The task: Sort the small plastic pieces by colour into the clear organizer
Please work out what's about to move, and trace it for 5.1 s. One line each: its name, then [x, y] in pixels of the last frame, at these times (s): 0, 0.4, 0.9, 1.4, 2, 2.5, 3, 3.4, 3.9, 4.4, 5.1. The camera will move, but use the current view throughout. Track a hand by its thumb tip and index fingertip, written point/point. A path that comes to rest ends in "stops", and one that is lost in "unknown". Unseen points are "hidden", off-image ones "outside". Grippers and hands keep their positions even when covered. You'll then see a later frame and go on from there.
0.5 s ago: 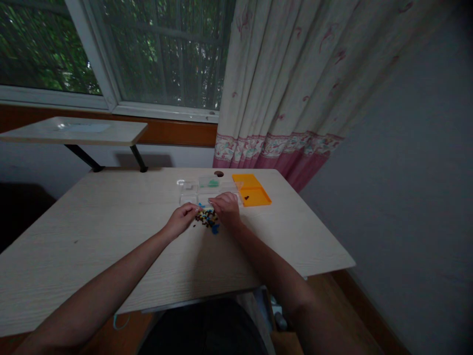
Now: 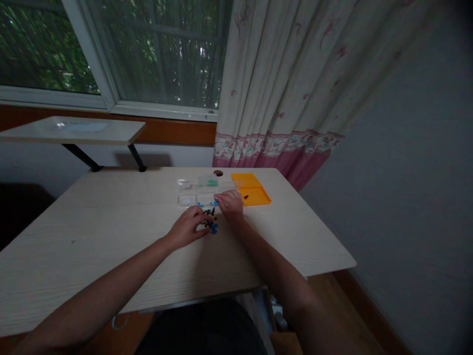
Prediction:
small blue plastic piece: hidden hidden hidden hidden hidden hidden [197, 205] [196, 209] [199, 209] [202, 210] [217, 201]
left hand: [210, 230]/[213, 220] [212, 235]/[215, 227] [208, 227]/[208, 224] [207, 229]/[207, 224] [207, 224]/[207, 224] [205, 219]/[205, 220] [196, 204]/[196, 205] [198, 206]/[199, 208] [199, 208]/[202, 211] [198, 209]/[202, 212] [196, 208]/[197, 205]
right hand: [217, 198]/[215, 197] [216, 198]/[214, 198] [216, 199]/[214, 200] [217, 199]/[215, 199] [218, 197]/[217, 197] [218, 197]/[215, 196] [207, 208]/[204, 204] [203, 211]/[200, 207] [203, 212]/[199, 209] [204, 213]/[198, 211] [218, 196]/[217, 196]

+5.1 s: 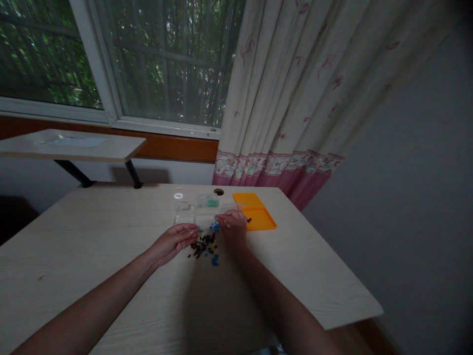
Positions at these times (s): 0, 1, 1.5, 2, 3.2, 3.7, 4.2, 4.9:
small blue plastic piece: [195, 235] [194, 233] [198, 232] [207, 225] hidden hidden hidden hidden
left hand: [194, 233]/[195, 228] [194, 232]/[196, 227] [196, 233]/[198, 228] [196, 234]/[197, 229] [194, 243]/[200, 240] [197, 245]/[199, 241] [197, 244]/[198, 242] [196, 236]/[196, 235]
right hand: [218, 218]/[218, 218] [205, 233]/[202, 230] [202, 235]/[200, 232] [209, 226]/[208, 225] [215, 221]/[215, 221] stops

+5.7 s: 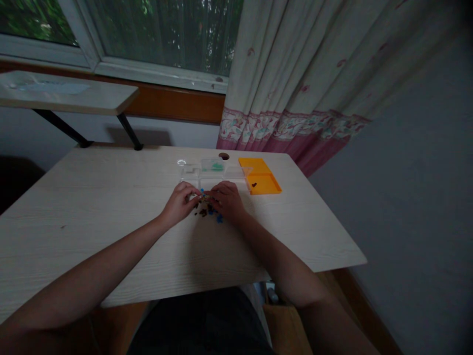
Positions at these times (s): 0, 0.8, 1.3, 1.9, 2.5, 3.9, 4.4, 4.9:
small blue plastic piece: [203, 195] [204, 195] [210, 191] [215, 187] [215, 187] hidden hidden hidden
left hand: [201, 196]/[201, 196] [200, 197]/[201, 196] [200, 196]/[203, 194] [202, 204]/[208, 201] [202, 207]/[210, 205] [202, 203]/[204, 203] [201, 205]/[205, 203] [201, 207]/[204, 206]
right hand: [209, 199]/[205, 194] [209, 199]/[205, 197] [213, 192]/[211, 191] [217, 187]/[216, 187] stops

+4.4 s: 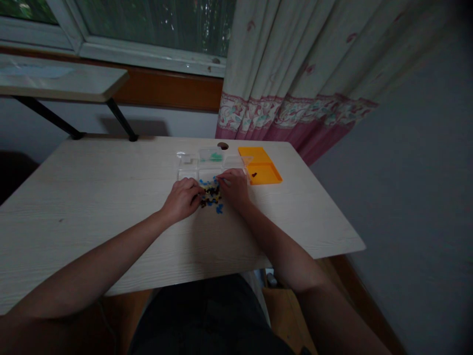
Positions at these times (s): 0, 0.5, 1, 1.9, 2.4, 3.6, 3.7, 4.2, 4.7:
left hand: [200, 196]/[204, 194] [201, 198]/[204, 197] [200, 200]/[205, 195] [202, 200]/[204, 195] [202, 200]/[202, 198] [198, 186]/[197, 188] stops
right hand: [217, 178]/[217, 178] [217, 178]/[216, 179] [217, 178]/[216, 178] [216, 178]/[216, 179] [217, 178]/[216, 178] [207, 190]/[204, 185] [207, 191]/[204, 186] [205, 192]/[203, 189] [206, 191]/[203, 190]

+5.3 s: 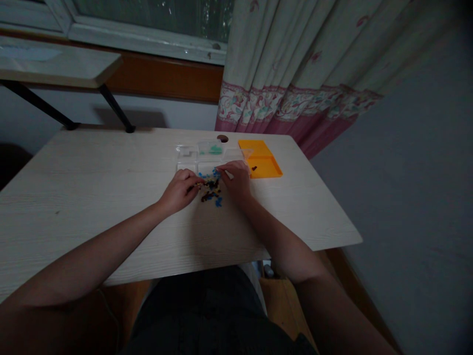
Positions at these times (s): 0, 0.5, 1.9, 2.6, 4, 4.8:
right hand: [217, 169]/[216, 170] [218, 168]/[218, 169] [218, 169]/[218, 170] [219, 168]/[220, 169] [220, 167]/[219, 169] [204, 187]/[203, 182]

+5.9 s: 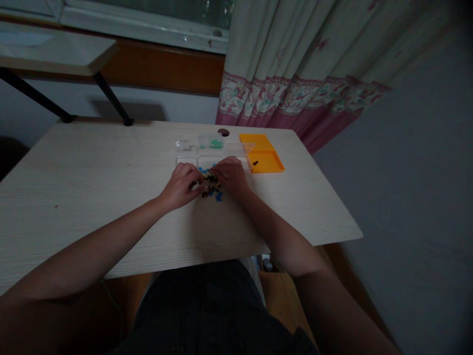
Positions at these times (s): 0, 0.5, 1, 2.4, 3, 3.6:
left hand: [205, 187]/[203, 181] [207, 196]/[211, 190] [207, 196]/[210, 192] [200, 178]/[200, 178] stops
right hand: [211, 171]/[210, 171] [213, 168]/[213, 169] [215, 166]/[215, 167] [220, 162]/[220, 164] [219, 162]/[220, 164] [210, 171]/[209, 168]

